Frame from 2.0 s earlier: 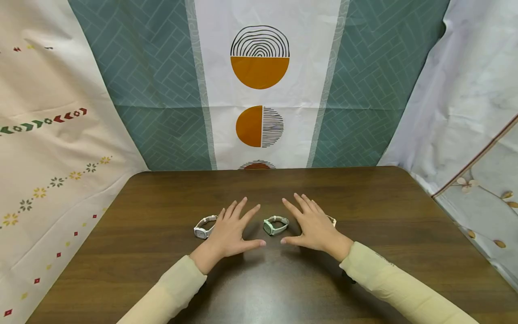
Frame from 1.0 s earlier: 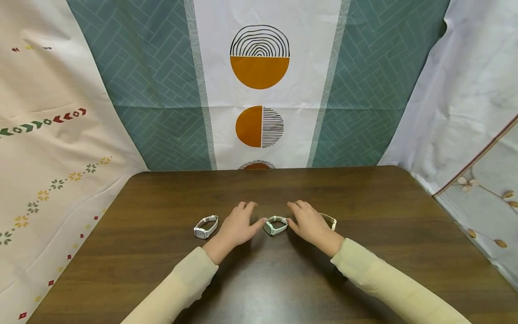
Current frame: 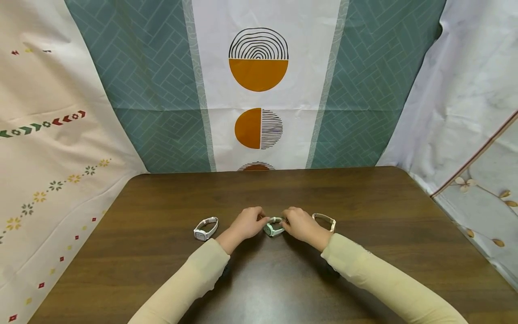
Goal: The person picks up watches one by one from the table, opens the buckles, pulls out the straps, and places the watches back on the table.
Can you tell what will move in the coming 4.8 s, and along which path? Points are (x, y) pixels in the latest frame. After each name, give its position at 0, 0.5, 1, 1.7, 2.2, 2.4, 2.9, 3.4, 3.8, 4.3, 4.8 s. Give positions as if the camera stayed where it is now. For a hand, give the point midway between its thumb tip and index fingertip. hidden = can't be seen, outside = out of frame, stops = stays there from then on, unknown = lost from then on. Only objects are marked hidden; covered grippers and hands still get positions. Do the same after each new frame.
left hand: (265, 219) (268, 222) (268, 224) (269, 224) (273, 225) (274, 225) (273, 225) (272, 227) (269, 228) (267, 227) (264, 228)

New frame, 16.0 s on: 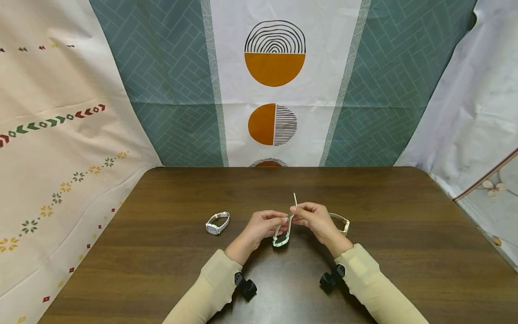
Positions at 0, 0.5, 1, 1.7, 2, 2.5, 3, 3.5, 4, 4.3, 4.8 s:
left hand: (285, 219) (285, 218) (286, 218) (285, 223) (285, 224) (285, 224) (279, 217) (280, 216) (278, 215) (276, 212) (272, 210)
right hand: (288, 210) (289, 209) (290, 207) (289, 209) (288, 210) (287, 211) (286, 212) (282, 224) stops

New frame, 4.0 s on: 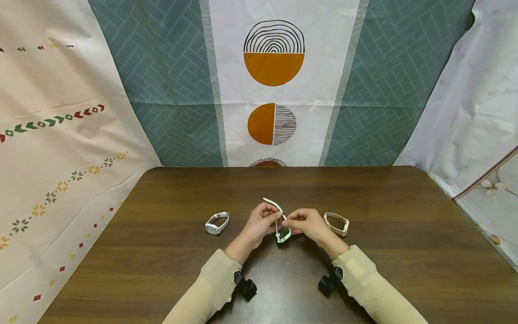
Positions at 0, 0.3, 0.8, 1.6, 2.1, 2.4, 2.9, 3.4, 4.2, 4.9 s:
left hand: (278, 214) (276, 211) (273, 209) (265, 202) (263, 203) (263, 204) (263, 205) (264, 209) (263, 208) (248, 193)
right hand: (282, 224) (282, 225) (283, 225) (286, 222) (287, 219) (287, 220) (282, 220) (282, 219) (284, 218) (278, 202)

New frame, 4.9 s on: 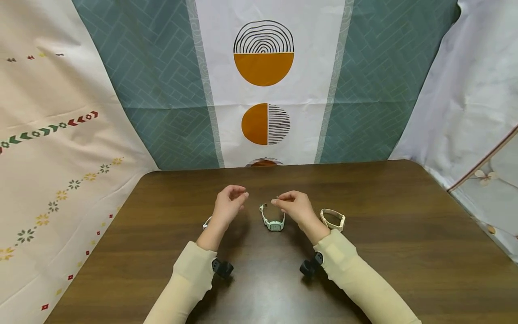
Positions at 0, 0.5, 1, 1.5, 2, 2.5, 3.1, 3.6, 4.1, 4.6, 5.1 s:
white watch: (206, 224) (206, 224) (206, 224) (215, 225) (221, 223) (239, 218) (255, 223) (256, 224) (259, 221) (259, 222) (256, 224)
left hand: (243, 193) (216, 195) (208, 210) (213, 218) (219, 214) (236, 209) (254, 210) (255, 212) stops
right hand: (273, 201) (243, 201) (225, 209) (219, 217) (224, 214) (240, 207) (257, 209) (260, 211) stops

